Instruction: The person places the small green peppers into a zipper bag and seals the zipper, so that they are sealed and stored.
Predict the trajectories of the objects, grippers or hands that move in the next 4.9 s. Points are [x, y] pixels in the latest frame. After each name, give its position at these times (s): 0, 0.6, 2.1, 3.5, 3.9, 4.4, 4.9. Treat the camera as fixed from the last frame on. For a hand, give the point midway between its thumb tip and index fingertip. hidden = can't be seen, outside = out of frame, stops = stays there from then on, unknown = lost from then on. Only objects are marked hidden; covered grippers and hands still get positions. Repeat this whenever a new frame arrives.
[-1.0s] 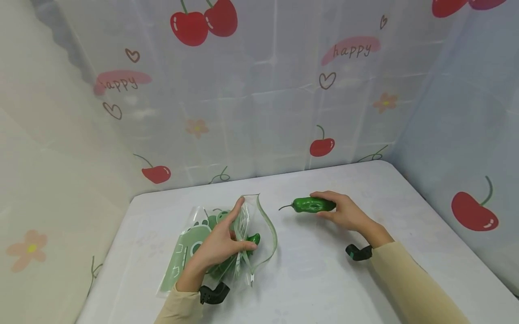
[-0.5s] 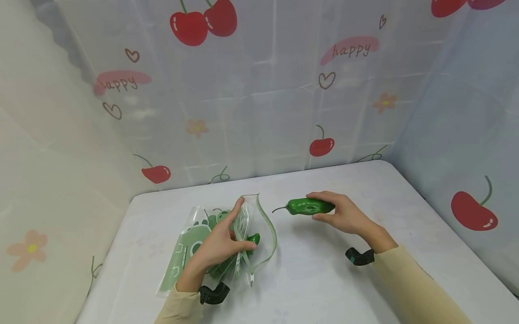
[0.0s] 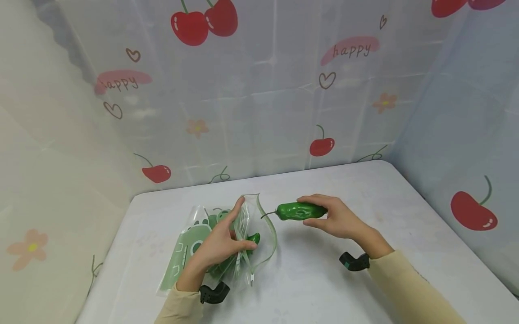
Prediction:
small green pepper: [301, 212] [285, 220] [260, 231] [247, 232] [246, 234] [244, 236] hidden
right hand: [302, 213] [285, 223] [264, 229] [262, 227] [259, 229] [257, 231] [261, 223]

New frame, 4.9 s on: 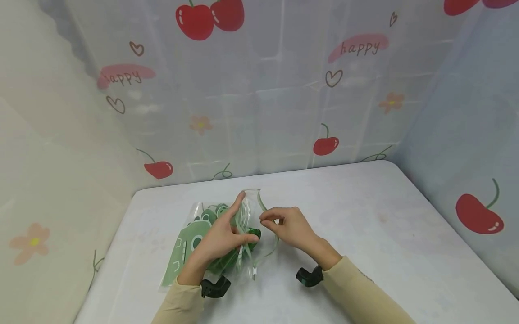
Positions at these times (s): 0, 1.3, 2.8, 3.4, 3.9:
clear zipper bag with green cartoon print: [221, 240] [225, 241] [230, 242] stops
left hand: [253, 215] [267, 219] [288, 252] [279, 261] [275, 281]
right hand: [263, 222] [275, 219] [279, 212] [279, 216] [282, 242]

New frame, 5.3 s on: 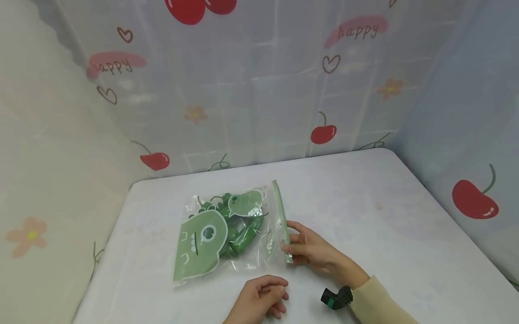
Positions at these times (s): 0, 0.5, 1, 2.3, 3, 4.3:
left hand: [289, 285] [302, 265] stops
right hand: [283, 235] [285, 238] [285, 247] [291, 251] [290, 241] [288, 227]

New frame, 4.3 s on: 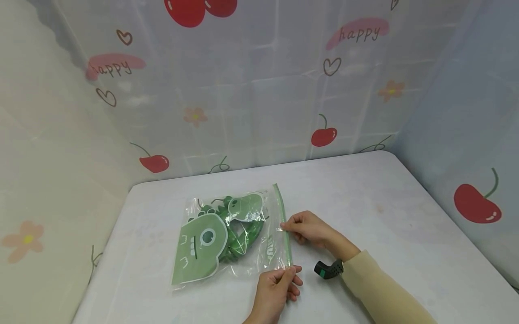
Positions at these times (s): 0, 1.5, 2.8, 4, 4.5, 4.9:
right hand: [288, 231] [287, 217] [285, 203] [282, 192] stops

